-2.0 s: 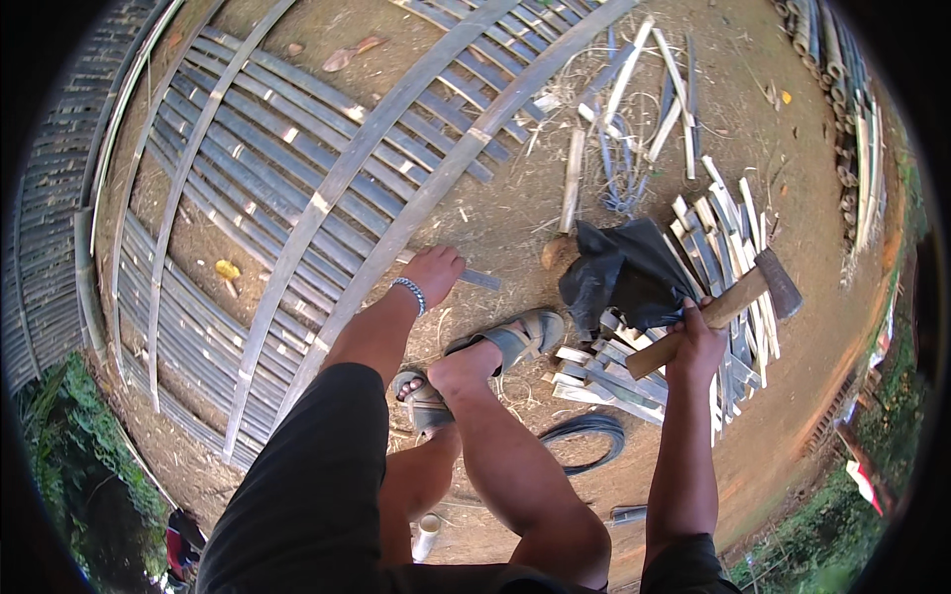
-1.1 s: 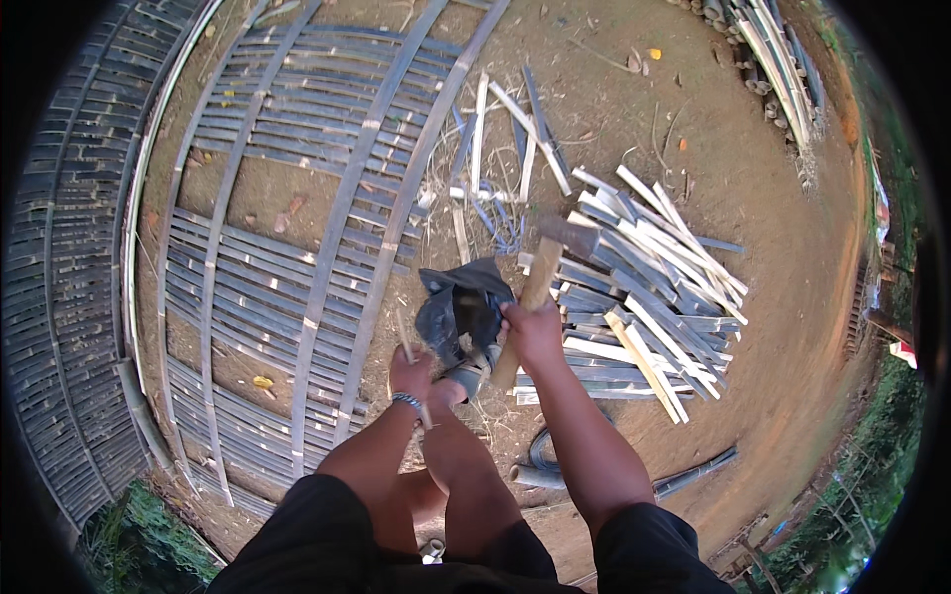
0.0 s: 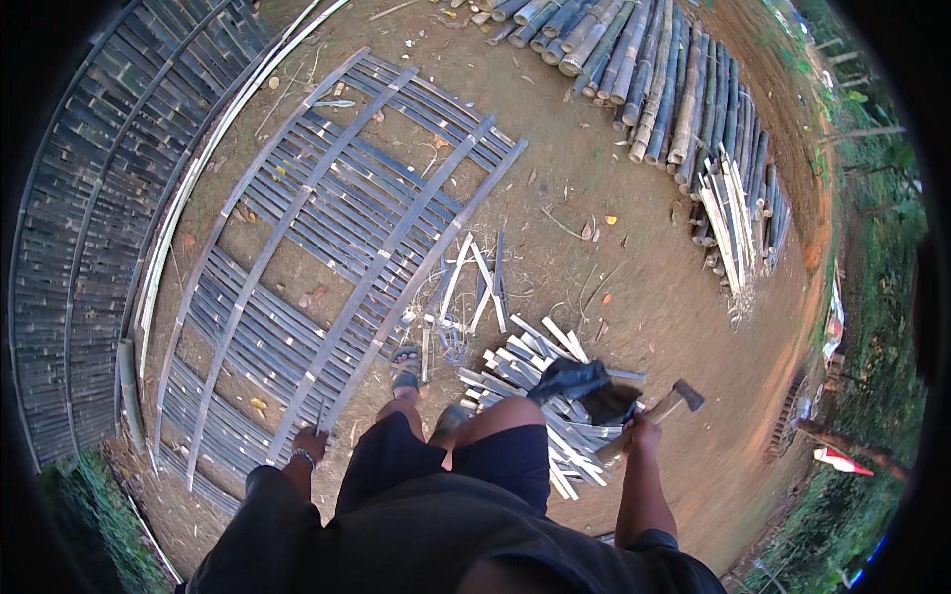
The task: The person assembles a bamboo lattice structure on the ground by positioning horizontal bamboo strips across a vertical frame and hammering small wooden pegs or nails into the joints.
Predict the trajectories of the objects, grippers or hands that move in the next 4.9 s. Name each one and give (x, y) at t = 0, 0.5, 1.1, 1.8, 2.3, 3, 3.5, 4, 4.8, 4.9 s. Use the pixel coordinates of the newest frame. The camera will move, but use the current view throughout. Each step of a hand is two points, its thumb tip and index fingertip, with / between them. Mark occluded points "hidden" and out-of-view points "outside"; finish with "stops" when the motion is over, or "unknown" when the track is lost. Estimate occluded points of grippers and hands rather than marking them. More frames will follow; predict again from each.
wooden-handled hammer: (658, 411) (716, 197) (632, 83) (574, 68) (533, 165) (483, 137) (483, 138) (525, 139) (544, 132) (544, 132)
black plastic bag: (587, 389) (630, 195) (574, 146) (508, 81) (496, 94) stops
short grey bamboo strip with pale band: (319, 422) (405, 365) (525, 284) (608, 314) (510, 219) (517, 223) stops
left hand: (325, 432)/(316, 438) (380, 430)/(376, 443) (539, 288)/(539, 303) (594, 315)/(592, 327) (523, 224)/(508, 228) (428, 183)/(406, 180) (431, 181)/(406, 180) (456, 242)/(433, 239) (464, 212)/(452, 198) (463, 212)/(451, 200)
right hand: (631, 407)/(636, 407) (692, 211)/(696, 209) (611, 121)/(614, 117) (555, 82)/(557, 79) (543, 185)/(544, 181) (493, 143)/(495, 142) (490, 144)/(493, 143) (529, 144)/(532, 140) (508, 162)/(498, 146) (506, 163)/(497, 146)

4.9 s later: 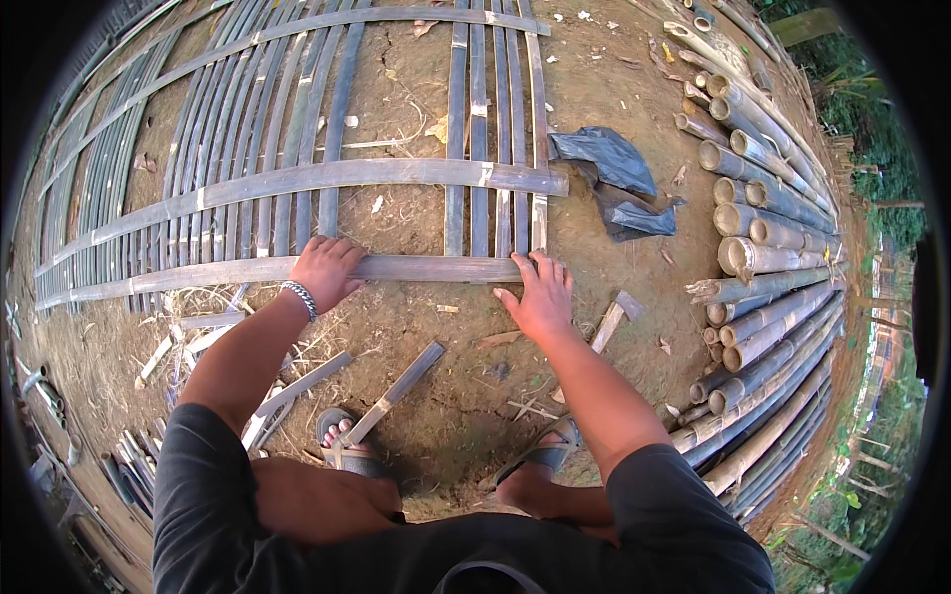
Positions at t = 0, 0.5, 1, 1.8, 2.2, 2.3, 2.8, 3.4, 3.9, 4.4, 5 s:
black plastic bag: (614, 178) (614, 178) (614, 178) (610, 326) (509, 438) stops
bamboo lattice panel: (263, 137) (263, 137) (263, 137) (263, 137) (263, 137) (263, 137) (246, 131) (294, 135) (298, 146) stops
left hand: (356, 285)/(362, 250) (356, 285)/(357, 252) (348, 298)/(350, 254) (295, 308)/(289, 277) (332, 296)/(341, 254) (334, 289)/(342, 248) (339, 282)/(344, 250) (445, 298)/(450, 265) (423, 228)/(412, 181) (436, 221)/(407, 177) (431, 205)/(412, 168)
right hand: (501, 292)/(519, 256) (505, 285)/(519, 255) (564, 253)/(596, 213) (600, 394)/(606, 384) (467, 374)/(464, 345) (448, 313)/(450, 277) (440, 286)/(438, 255) (542, 298)/(539, 268) (542, 221)/(563, 184) (521, 236)/(552, 193) (519, 220)/(546, 183)

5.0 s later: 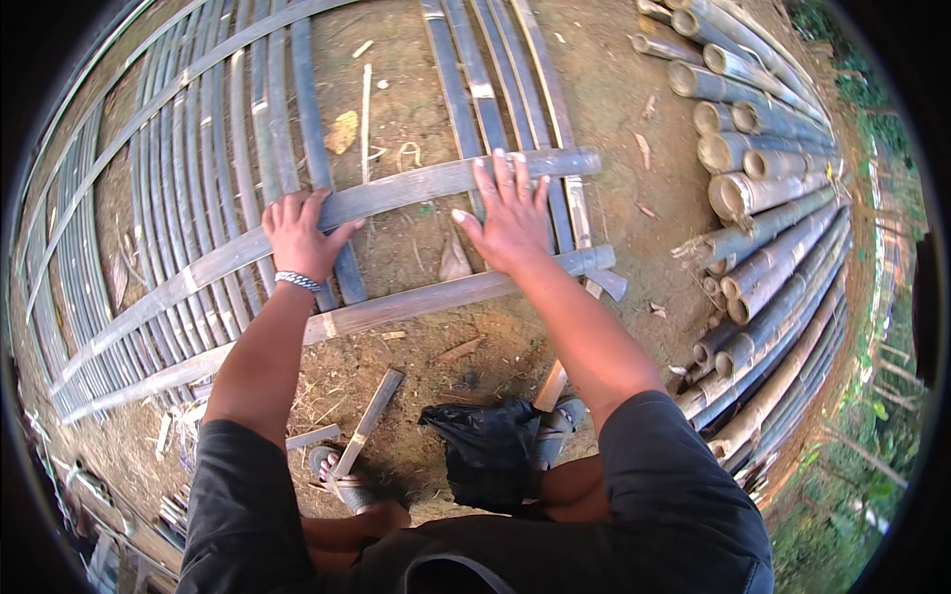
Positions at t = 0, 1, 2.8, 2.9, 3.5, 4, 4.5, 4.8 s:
bamboo lattice panel: (208, 163) (208, 163) (208, 163) (208, 163) (208, 163) (208, 163) (211, 187) (207, 180)
short grey bamboo strip with pale band: (369, 423) (369, 423) (360, 444) (375, 436) (404, 455) stops
short grey bamboo strip: hidden hidden (216, 375) (216, 375) (217, 380) (315, 415) (475, 364) (437, 356)
left hand: (352, 224)/(320, 191) (335, 204)/(312, 168) (357, 509)/(361, 507) (325, 476)/(326, 478) (233, 402)/(227, 389) (322, 417)/(307, 403) (342, 326)/(339, 286) (344, 320)/(336, 285)
right hand: (455, 213)/(478, 160) (481, 181)/(503, 139) (410, 415)/(388, 408) (433, 403)/(411, 392) (422, 327)/(413, 291) (366, 424)/(345, 399) (546, 363)/(533, 344) (513, 347)/(500, 329)

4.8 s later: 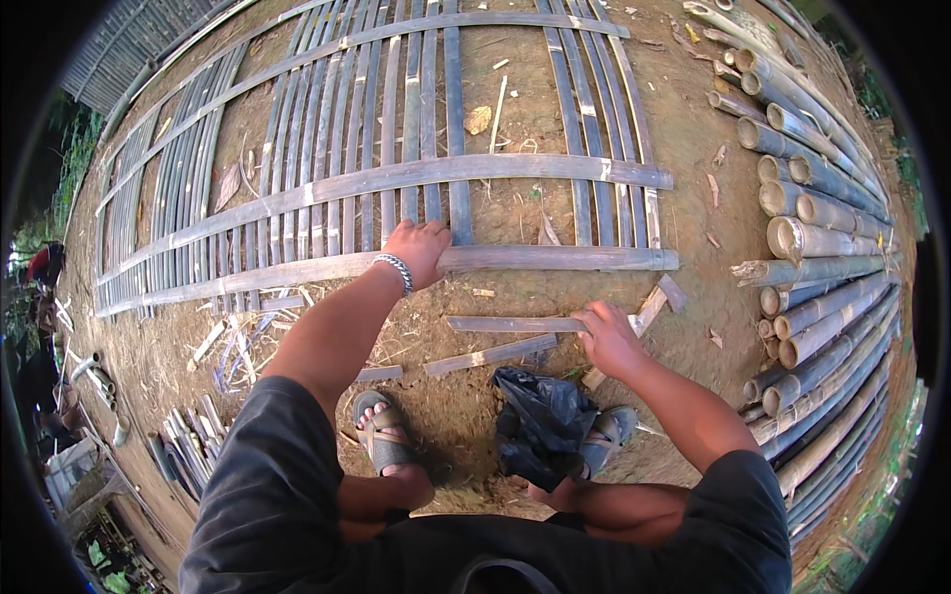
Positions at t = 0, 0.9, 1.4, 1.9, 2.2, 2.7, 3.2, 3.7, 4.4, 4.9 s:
bamboo lattice panel: (339, 137) (328, 124) (334, 125) (337, 130) (335, 146) (316, 186) (271, 182) stops
short grey bamboo strip with pale band: (489, 355) (489, 355) (489, 355) (489, 355) (489, 355) (436, 369) (356, 384) stops
short grey bamboo strip: (517, 324) (502, 206) (506, 208) (525, 205) stops
short dark bamboo strip: (376, 374) (376, 374) (376, 374) (376, 374) (376, 374) (376, 374) (344, 374) (354, 379) (380, 375) (411, 344)
bunch of short bamboo strips: (329, 366) (329, 366) (329, 366) (329, 366) (329, 366) (329, 366) (329, 366) (332, 368) (341, 377) (343, 379)
left hand: (439, 275)/(440, 244) (428, 274)/(427, 238) (432, 276)/(430, 240) (436, 275)/(435, 238) (438, 270)/(440, 235) (376, 274)/(382, 237) (281, 399)/(277, 391) (316, 384)/(306, 360) (318, 407)/(313, 394) (324, 408)/(319, 398)
right hand: (585, 338)/(577, 317) (553, 220)/(546, 204) (551, 218)/(549, 198) (551, 276)/(557, 258) (553, 358)/(552, 331) (496, 364)/(485, 343) (401, 378)/(385, 362) (406, 382)/(397, 366) (421, 383)/(420, 373) (436, 367)/(439, 359)

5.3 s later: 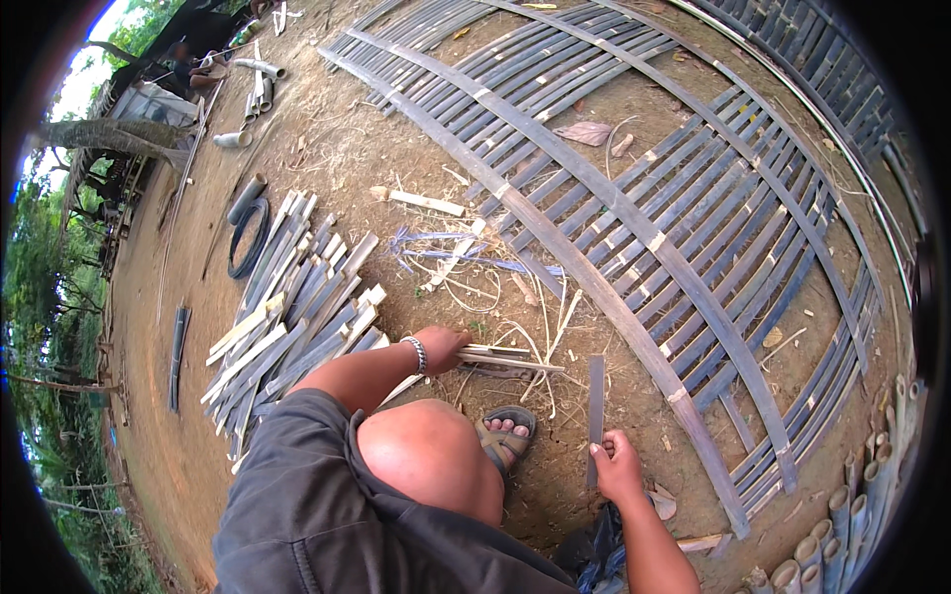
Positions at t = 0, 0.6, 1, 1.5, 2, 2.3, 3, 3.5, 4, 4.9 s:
short dark bamboo strip: (596, 416) (582, 425) (604, 427) (613, 407) (669, 331) (673, 358) (632, 388) (603, 387) (627, 402) (620, 407)
bunch of short bamboo strips: (490, 356) (486, 301) (458, 295) (502, 257) (582, 341) (578, 362) (557, 375) (555, 406) (560, 406) (558, 383)
left hand: (457, 361)/(462, 347) (463, 327)/(464, 310) (419, 310)/(422, 297) (494, 287)/(506, 267) (571, 375)/(593, 354) (576, 363)/(597, 358) (578, 373)/(575, 370) (571, 394)/(580, 389) (572, 413)/(586, 393) (587, 370)/(571, 368)
right hand: (591, 448)/(598, 443) (580, 454)/(586, 451) (587, 453)/(592, 446) (591, 436)/(598, 425) (613, 333)/(623, 334) (626, 359)/(633, 356) (593, 414)/(600, 413) (563, 419)/(570, 409) (570, 418)/(580, 415) (558, 428)/(568, 424)

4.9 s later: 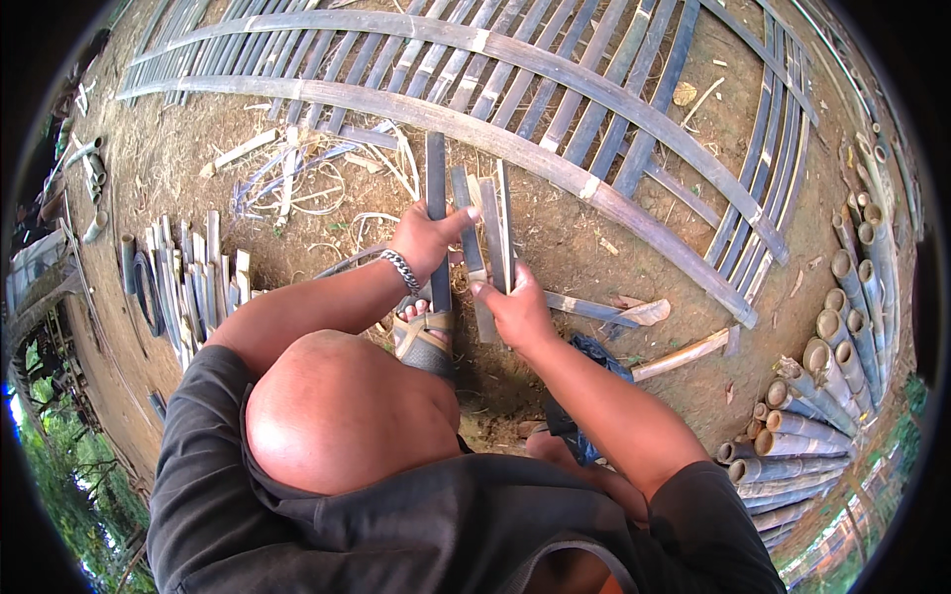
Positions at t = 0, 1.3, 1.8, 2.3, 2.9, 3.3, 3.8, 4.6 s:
short dark bamboo strip: (505, 230) (629, 313) (642, 299) (655, 295) (665, 278) stops
bunch of short bamboo strips: (453, 238) (566, 297) (586, 283) (591, 276) (606, 247) (616, 218) (624, 190) (637, 174)
left hand: (468, 208)/(453, 215) (565, 303)/(566, 296) (582, 271)/(585, 256) (578, 284)/(573, 268) (610, 249)/(610, 239) (606, 245)/(606, 240) (602, 238)/(600, 226) (625, 124)/(628, 89)
right hand: (472, 284)/(484, 275) (566, 335)/(576, 322) (591, 308)/(609, 294) (567, 326)/(595, 304) (582, 298)/(591, 287) (597, 261)/(602, 251) (604, 237)/(607, 233) (638, 237)/(653, 228)

